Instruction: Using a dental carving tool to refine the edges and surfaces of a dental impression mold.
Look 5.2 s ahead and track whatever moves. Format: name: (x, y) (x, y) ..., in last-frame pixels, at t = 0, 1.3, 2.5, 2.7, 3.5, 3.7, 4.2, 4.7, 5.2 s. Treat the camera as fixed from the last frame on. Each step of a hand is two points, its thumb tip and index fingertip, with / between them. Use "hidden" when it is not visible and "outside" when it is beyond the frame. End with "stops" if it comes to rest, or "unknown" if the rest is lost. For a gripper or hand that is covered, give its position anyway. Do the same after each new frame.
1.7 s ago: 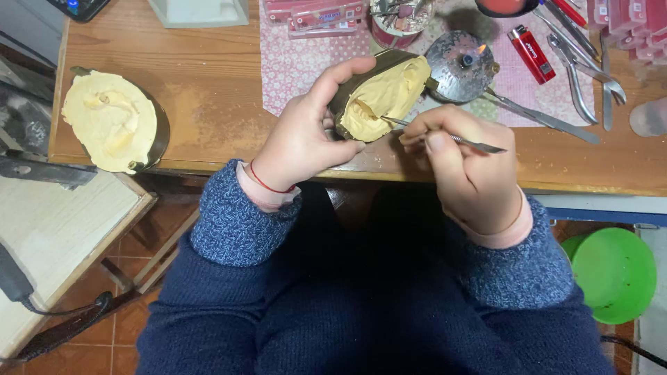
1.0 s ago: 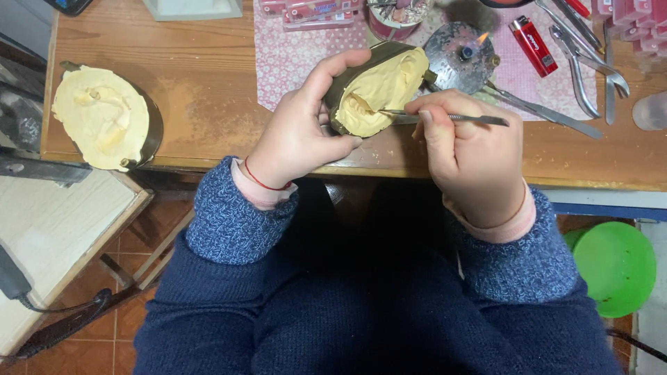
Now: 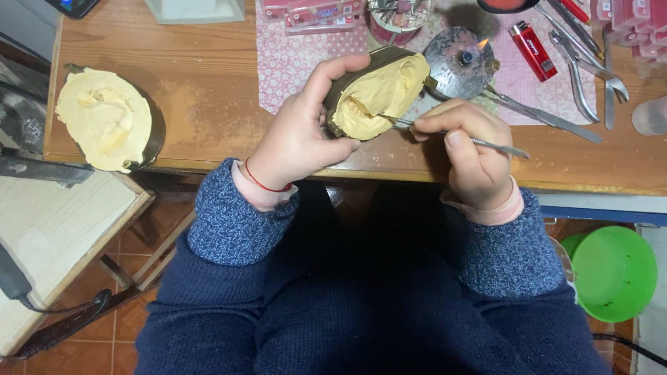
metal dental flask with yellow plaster mold: (379, 95) (380, 99) (375, 91) (372, 85) (376, 83) (381, 80) (386, 79) (382, 75) (379, 74)
double-ended steel dental carving tool: (453, 135) (475, 138) (483, 136) (544, 90) (558, 61) (556, 64) (550, 67) (550, 68) (554, 73)
left hand: (353, 142)/(362, 61) (350, 139)/(370, 69) (353, 138)/(354, 55) (356, 139)/(348, 54) (364, 138)/(364, 44) (364, 135)/(372, 39) (365, 133)/(382, 40) (363, 132)/(374, 34) (362, 131)/(371, 33)
right hand: (448, 131)/(423, 126) (483, 132)/(450, 140) (501, 126)/(465, 133) (591, 77)/(545, 84) (586, 46)/(543, 50) (587, 50)/(545, 53) (588, 58)/(544, 63) stops

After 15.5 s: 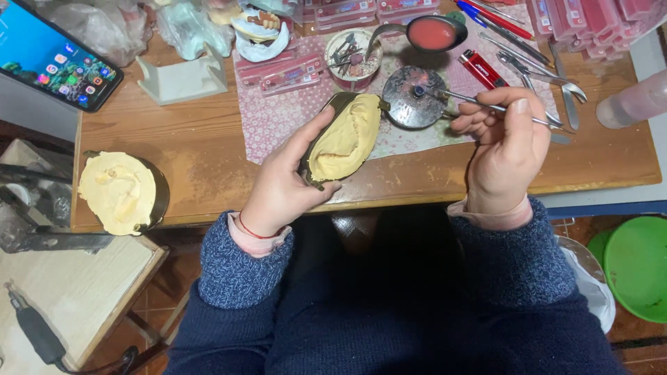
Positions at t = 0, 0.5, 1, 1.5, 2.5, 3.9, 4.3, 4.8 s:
double-ended steel dental carving tool: (498, 107) (501, 109) (501, 110) (502, 111) (503, 109) (411, 177) (398, 182) (388, 159)
left hand: (337, 187)/(329, 109) (338, 187)/(330, 111) (338, 186)/(330, 112) (337, 187)/(330, 113) (337, 187)/(328, 112) (337, 185)/(319, 115) stops
right hand: (529, 98)/(491, 102) (532, 99)/(491, 104) (531, 99)/(491, 104) (531, 99)/(491, 104) (535, 98)/(494, 104) (415, 171)/(406, 170) (388, 168)/(388, 177) (364, 145)/(378, 163)

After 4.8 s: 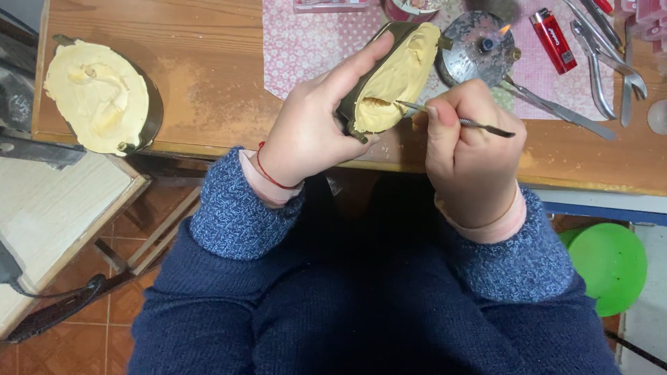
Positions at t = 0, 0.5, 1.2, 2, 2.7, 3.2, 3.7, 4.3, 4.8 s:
double-ended steel dental carving tool: (454, 119) (457, 117) (466, 106) (477, 104) (477, 134) (491, 126) (512, 132) (571, 118) (580, 87)
left hand: (378, 135)/(382, 42) (380, 131)/(381, 40) (375, 134)/(382, 38) (372, 134)/(379, 37) (370, 135)/(385, 46) (368, 135)/(380, 42) (364, 135)/(377, 40) (367, 140)/(376, 34) (369, 144)/(379, 33)
right hand: (433, 96)/(437, 121) (430, 104)/(421, 120) (446, 92)/(433, 96) (463, 87)/(443, 99) (475, 135)/(444, 128) (490, 110)/(464, 123) (524, 125)/(498, 124) (591, 104)/(553, 102) (607, 80)/(570, 82)

